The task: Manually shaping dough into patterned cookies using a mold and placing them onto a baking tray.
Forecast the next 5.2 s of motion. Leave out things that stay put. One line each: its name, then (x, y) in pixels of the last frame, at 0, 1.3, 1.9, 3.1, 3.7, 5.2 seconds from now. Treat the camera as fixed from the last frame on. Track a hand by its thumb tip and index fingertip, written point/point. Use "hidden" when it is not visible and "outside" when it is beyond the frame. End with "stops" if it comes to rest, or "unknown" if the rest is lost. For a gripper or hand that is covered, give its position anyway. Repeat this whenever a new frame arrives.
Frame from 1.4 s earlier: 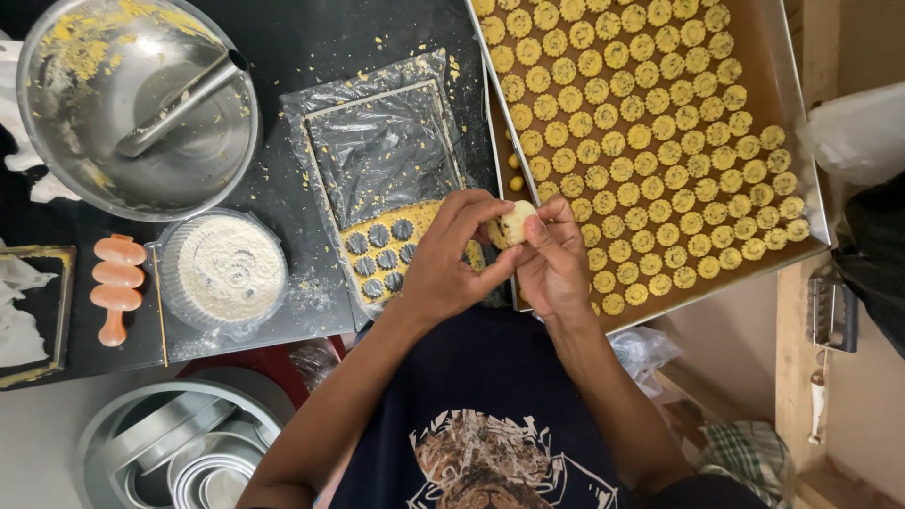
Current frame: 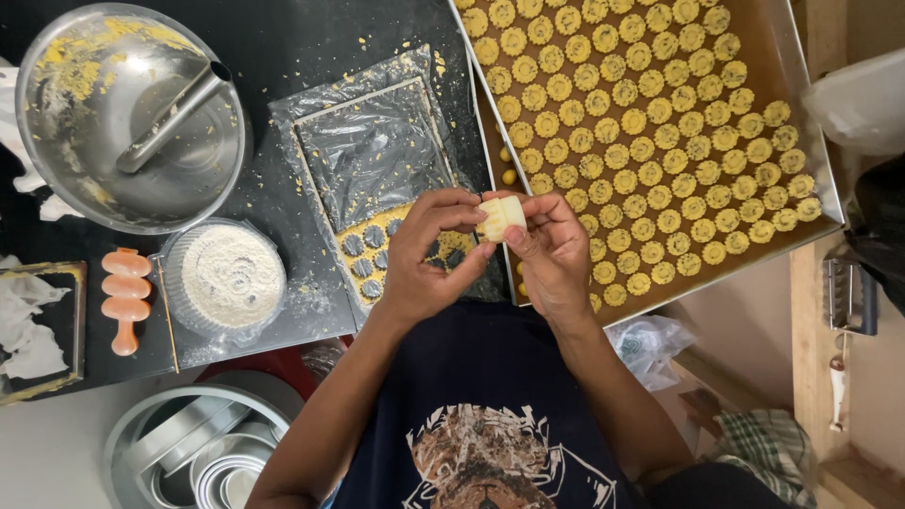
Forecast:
cream plastic cookie mold: (505, 216) (495, 219) (494, 221) (493, 225) (486, 227) (481, 227)
round yellow patterned cookie: (484, 223) (476, 222) (473, 224) (472, 226) (468, 228) (460, 226)
left hand: (492, 249)/(478, 215) (471, 233)/(470, 210) (472, 233)/(468, 211) (467, 235)/(466, 218) (461, 233)/(459, 215) (458, 236)/(455, 202)
right hand: (511, 229)/(522, 211) (502, 233)/(514, 216) (500, 224)/(500, 194) (493, 236)/(497, 204) (495, 230)/(491, 204) (489, 235)/(486, 205)

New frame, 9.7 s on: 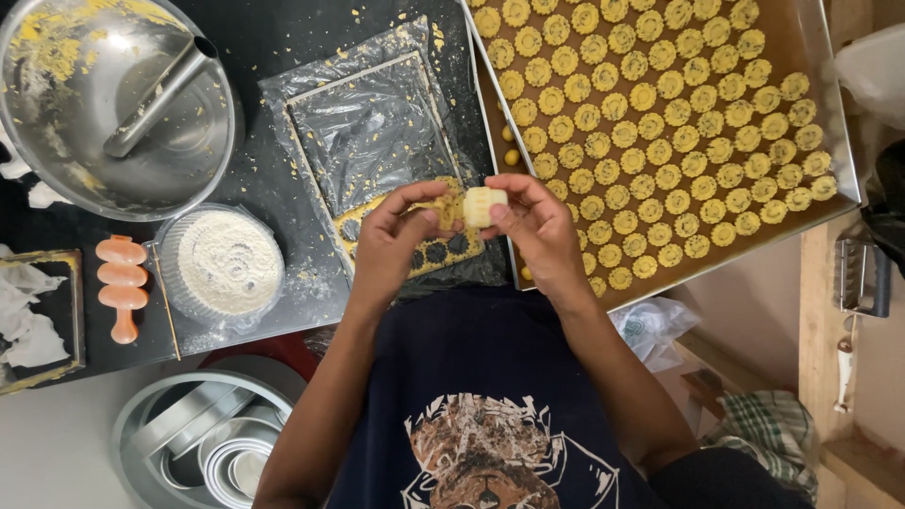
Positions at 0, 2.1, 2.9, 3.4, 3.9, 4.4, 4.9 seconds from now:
cream plastic cookie mold: (485, 206) (712, 296) (699, 273) (518, 264) (464, 255) (422, 252) (423, 247)
round yellow patterned cookie: (447, 212) hidden (803, 73) stops
right hand: (494, 205)/(488, 184) (741, 311)/(724, 290) (735, 283)/(707, 254) (549, 251)/(514, 229) (467, 262)/(467, 234) (426, 263)/(418, 236) (429, 261)/(415, 234)

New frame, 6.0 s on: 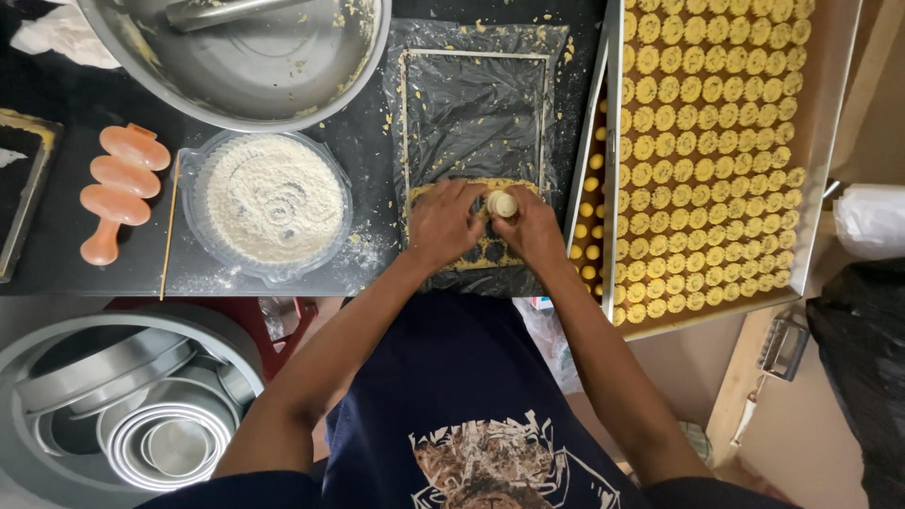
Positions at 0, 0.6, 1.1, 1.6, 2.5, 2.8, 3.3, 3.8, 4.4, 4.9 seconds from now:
cream plastic cookie mold: (501, 205) (505, 203) (506, 199) (508, 203) (522, 201) (524, 203) (546, 179) (541, 183) (544, 212) (540, 222)
round yellow patterned cookie: hidden hidden hidden hidden (505, 209) (504, 212) (527, 190) (526, 194) (527, 227) (513, 241)
left hand: (475, 214)/(483, 188) (518, 211)/(506, 197) (515, 207)/(504, 192) (470, 195)/(465, 190) (525, 231)/(514, 178) (520, 235)/(508, 181) (494, 237)/(507, 199) (482, 265)/(497, 209) (547, 269)/(530, 183) (545, 252)/(534, 193)
right hand: (492, 215)/(503, 195) (500, 222)/(507, 198) (497, 218)/(507, 193) (502, 216)/(515, 201) (538, 207)/(524, 183) (537, 208)/(536, 197) (557, 189)/(556, 183) (560, 185)/(554, 182) (567, 214)/(564, 203) (561, 223)/(549, 209)

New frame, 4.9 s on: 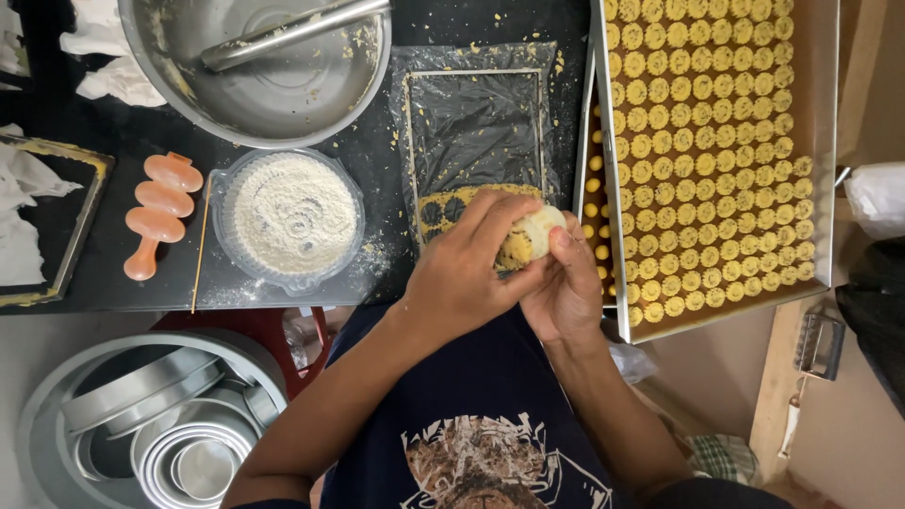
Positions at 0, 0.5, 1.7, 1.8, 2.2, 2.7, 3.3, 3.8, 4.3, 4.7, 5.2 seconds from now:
cream plastic cookie mold: (540, 230) (543, 229) (528, 231) (528, 231) (532, 231) (533, 234) (527, 229) (541, 247) (631, 321) (688, 355) (700, 351)
round yellow patterned cookie: (515, 249) (512, 240) (499, 247) (497, 247) (500, 246) (501, 247) (490, 230) (481, 229) (635, 199) (762, 183) (786, 176)
left hand: (545, 258)/(531, 202) (528, 267)/(525, 219) (509, 265)/(503, 239) (512, 269)/(505, 225) (508, 266)/(507, 222) (507, 270)/(509, 225) (493, 256)/(493, 197) (476, 232)/(485, 201) (628, 208)/(636, 187) (758, 172)/(772, 160) (786, 156)/(788, 160)
right hand: (561, 231)/(550, 219) (553, 237)/(557, 224) (521, 239)/(539, 215) (523, 237)/(538, 213) (524, 232)/(541, 213) (528, 235)/(542, 214) (545, 226)/(548, 208) (569, 240)/(539, 236) (655, 326)/(636, 310) (709, 364)/(691, 349) (719, 361)/(703, 343)

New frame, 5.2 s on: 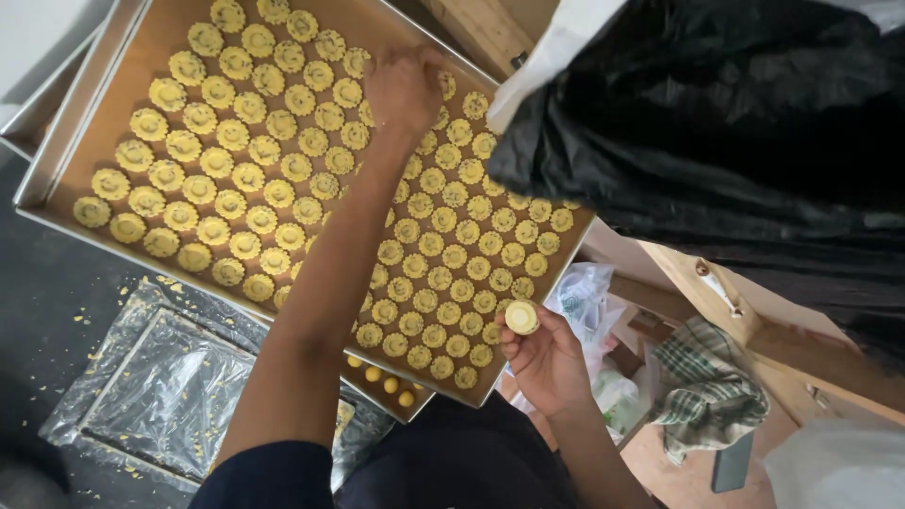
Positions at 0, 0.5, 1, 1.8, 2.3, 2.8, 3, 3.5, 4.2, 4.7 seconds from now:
cream plastic cookie mold: (522, 317) (514, 310) (400, 334) (158, 501) outside outside outside outside (185, 491) (303, 351)
round yellow patterned cookie: (444, 85) (418, 66) stops
left hand: (430, 64)/(436, 63) (423, 61)/(430, 45) (398, 352)/(402, 313) outside outside outside outside outside outside (149, 483)/(146, 468)
right hand: (545, 307)/(518, 307) (537, 300)/(511, 303) (421, 319)/(402, 304) (143, 500)/(141, 488) outside outside outside outside (182, 484)/(176, 474) (309, 362)/(290, 342)

